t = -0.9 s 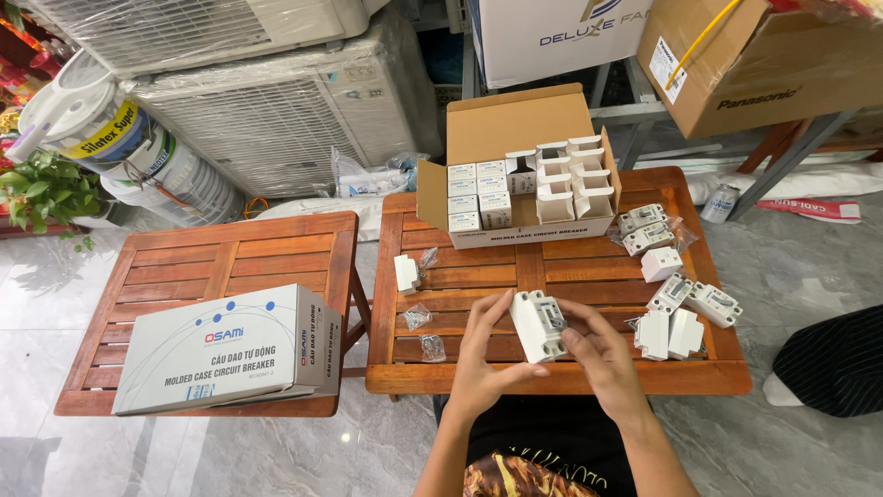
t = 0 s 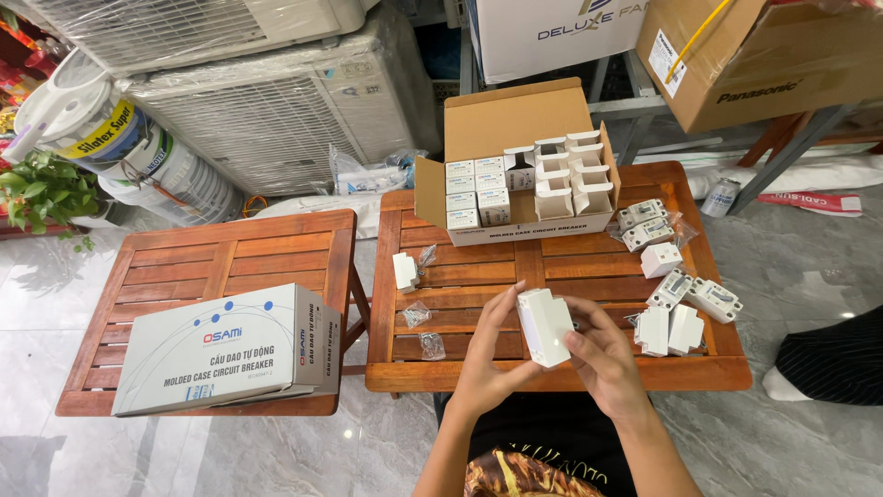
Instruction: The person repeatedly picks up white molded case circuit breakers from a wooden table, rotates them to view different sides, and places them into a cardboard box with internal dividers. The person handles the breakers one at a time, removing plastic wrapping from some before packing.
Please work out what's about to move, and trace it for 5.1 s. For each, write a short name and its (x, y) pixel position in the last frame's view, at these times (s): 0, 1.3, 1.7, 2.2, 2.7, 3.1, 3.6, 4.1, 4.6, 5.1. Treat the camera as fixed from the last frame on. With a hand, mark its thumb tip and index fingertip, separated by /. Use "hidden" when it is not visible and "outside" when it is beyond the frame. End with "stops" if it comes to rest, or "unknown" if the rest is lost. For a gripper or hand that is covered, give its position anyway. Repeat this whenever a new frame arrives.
left hand: (546, 358)/(517, 288) (544, 361)/(517, 294) (545, 363)/(515, 290) (548, 359)/(525, 295) (547, 364)/(527, 292) (540, 356)/(532, 314) (524, 351)/(530, 320) (528, 350)/(523, 311) (530, 350)/(522, 304) (535, 340)/(529, 302)
right hand: (567, 337)/(560, 301) (567, 334)/(553, 301) (558, 348)/(552, 302) (570, 329)/(536, 310) (555, 342)/(541, 304) (547, 352)/(539, 304) (541, 357)/(535, 317) (541, 354)/(538, 308) (551, 340)/(556, 285) (562, 312)/(539, 312)

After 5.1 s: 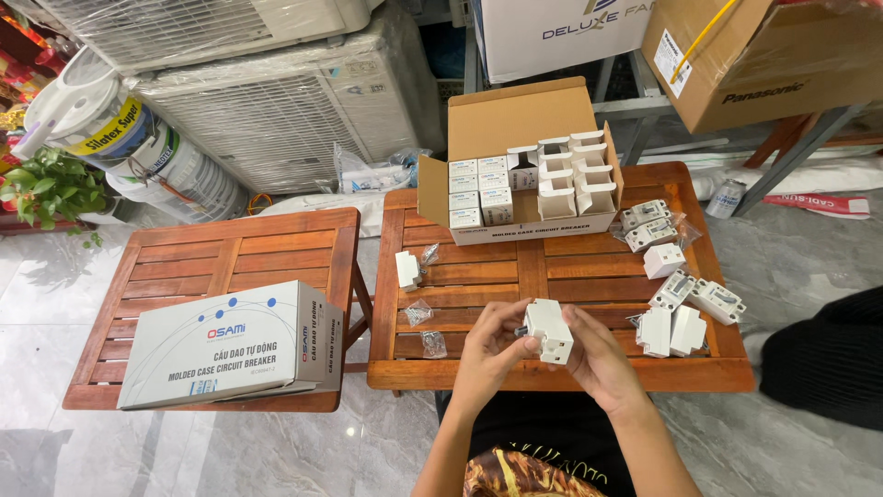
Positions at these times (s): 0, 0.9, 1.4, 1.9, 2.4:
white circuit breaker: (548, 330) (548, 328) (538, 314) (558, 317) (578, 327)
left hand: (537, 339)/(532, 301) (554, 358)/(529, 296) (542, 343)/(517, 288) (519, 325)/(510, 291) (522, 181)/(526, 171)
right hand: (564, 311)/(542, 311) (564, 312)/(541, 291) (537, 331)/(529, 303) (562, 316)/(553, 306) (586, 325)/(577, 316)

